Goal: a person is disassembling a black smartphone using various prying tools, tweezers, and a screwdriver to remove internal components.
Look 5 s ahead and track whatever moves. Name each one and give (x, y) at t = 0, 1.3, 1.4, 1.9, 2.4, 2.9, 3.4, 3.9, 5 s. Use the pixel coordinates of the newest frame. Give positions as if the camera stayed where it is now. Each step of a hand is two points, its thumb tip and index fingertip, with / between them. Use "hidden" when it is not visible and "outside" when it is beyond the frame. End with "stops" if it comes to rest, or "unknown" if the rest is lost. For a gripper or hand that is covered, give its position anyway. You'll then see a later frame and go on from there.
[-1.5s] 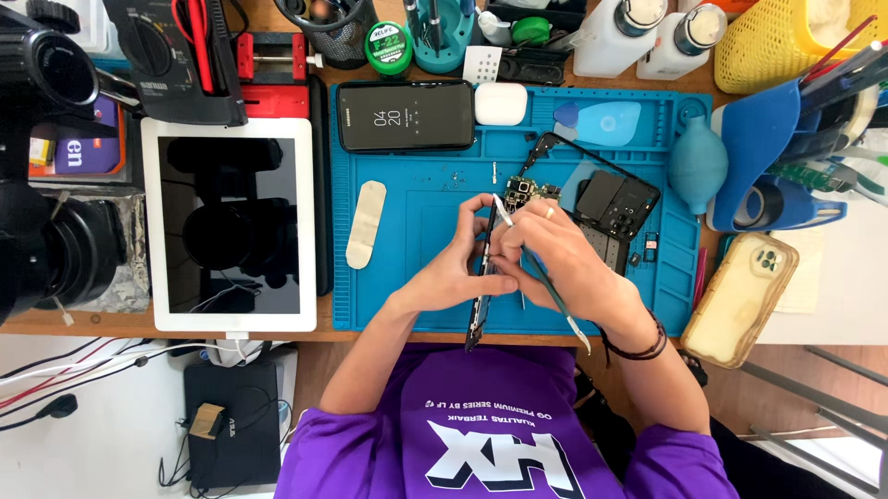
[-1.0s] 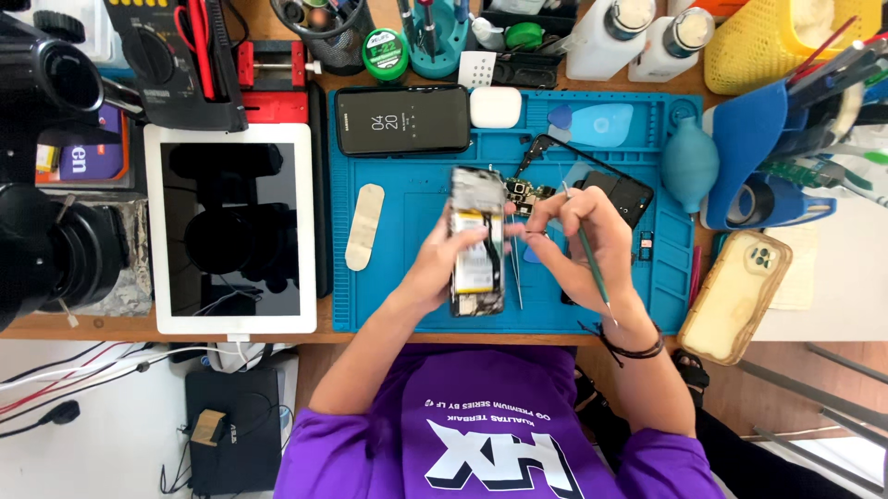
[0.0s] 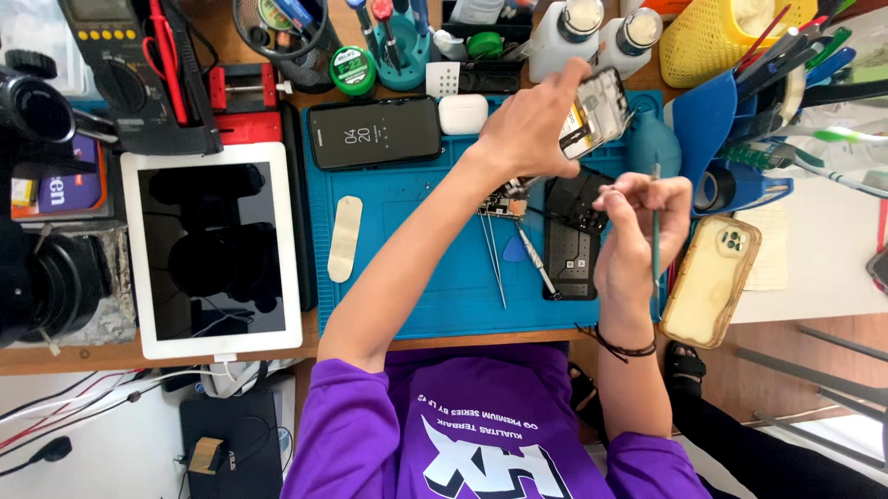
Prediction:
opened phone body with battery: (590, 116) (569, 154) (570, 154) (550, 163) stops
green-handled pry tool: (656, 238) (627, 248) (623, 240) (626, 242) (557, 257) (615, 262) (601, 264) (598, 262) (579, 294)
black phone midframe: (576, 198) (576, 198) (576, 198) (576, 198) (576, 198) (576, 198) (576, 198) (576, 198) (518, 218)
left hand: (576, 171)/(584, 83) (548, 189)/(583, 115) (549, 189)/(587, 115) (561, 195)/(569, 172) (483, 246)/(487, 245) (463, 259)/(467, 258) (458, 254)/(456, 258) (462, 253)/(460, 257) (443, 215)/(469, 191)
right hand: (612, 191)/(649, 206) (578, 188)/(612, 202) (574, 188)/(609, 201) (560, 193)/(603, 207) (488, 246)/(530, 238) (567, 223)/(597, 236) (577, 241)/(590, 244) (585, 231)/(593, 244) (542, 259)/(553, 290)

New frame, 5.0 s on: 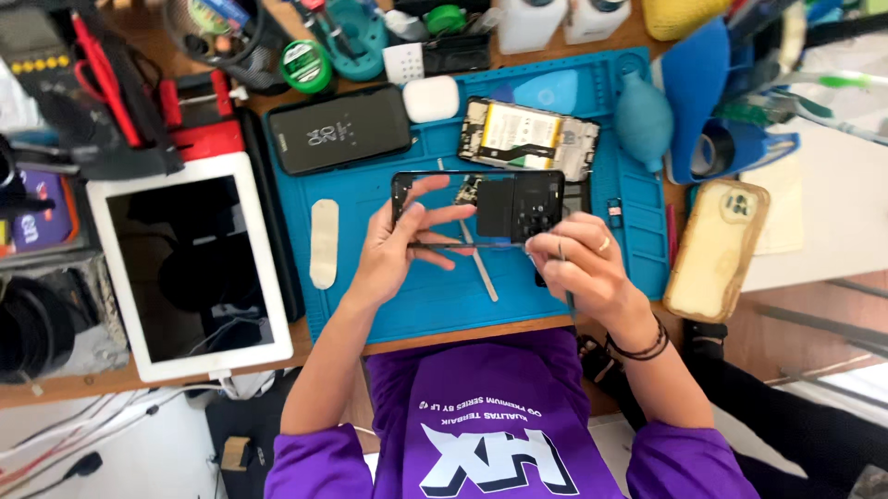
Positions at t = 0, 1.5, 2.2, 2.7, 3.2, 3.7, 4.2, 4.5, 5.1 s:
green-handled pry tool: (566, 277) (515, 198) stops
black phone midframe: (477, 209) (412, 210) (405, 207) (402, 206) (395, 201) (395, 203) (408, 209) stops
metal tweezers: (480, 263) (472, 264) (456, 266) (463, 258) (431, 249) (467, 204) (510, 215) (508, 229) (508, 233)
left hand: (417, 206)/(444, 177) (375, 246)/(398, 215) (367, 244)/(392, 214) (366, 243)/(390, 213) (362, 240)/(383, 211) (362, 240)/(384, 211) (373, 244)/(399, 218) (372, 246)/(398, 222) (371, 250)/(400, 228)
right hand: (526, 243)/(540, 274) (476, 241)/(462, 247) (465, 247)/(458, 245) (479, 233)/(458, 238) (463, 242)/(444, 244) (468, 231)/(455, 217) (476, 220)/(490, 213) (471, 230)/(475, 226) (471, 232)/(473, 229)

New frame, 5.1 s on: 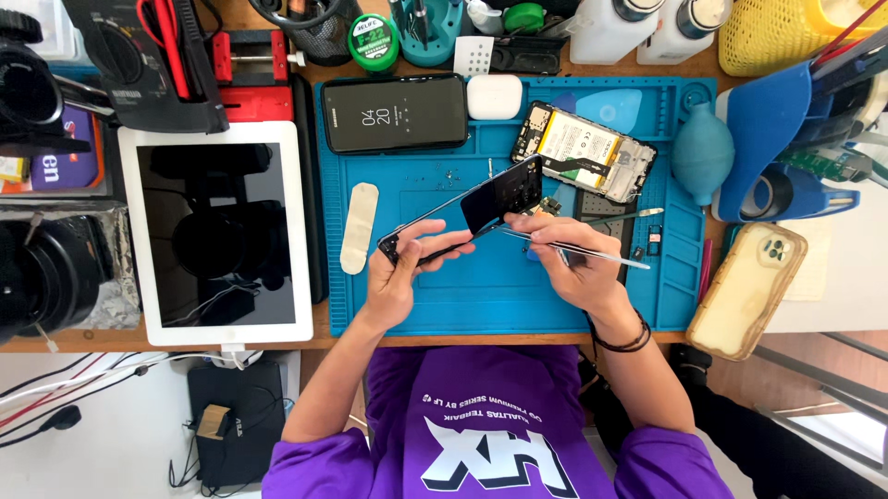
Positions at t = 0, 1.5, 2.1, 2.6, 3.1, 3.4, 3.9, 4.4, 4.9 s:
black phone midframe: (462, 211) (464, 214) (468, 217) (468, 216) (449, 216) (459, 263) stops
metal tweezers: (572, 248) (571, 246) (572, 246) (572, 245) (585, 220) (599, 196) (516, 198) (517, 213) (521, 197)
left hand: (415, 242)/(446, 224) (415, 247)/(450, 232) (422, 251)/(458, 234) (422, 249)/(457, 230) (411, 246)/(439, 228) (418, 277)/(437, 252) (409, 277)/(429, 250) stops
right hand: (526, 240)/(527, 237) (524, 236)/(526, 234) (524, 236)/(526, 232) (524, 235)/(526, 231) (542, 218)/(545, 218) (547, 194)/(538, 192) (480, 178)/(472, 175) (488, 196)/(478, 196) (489, 185)/(491, 185)

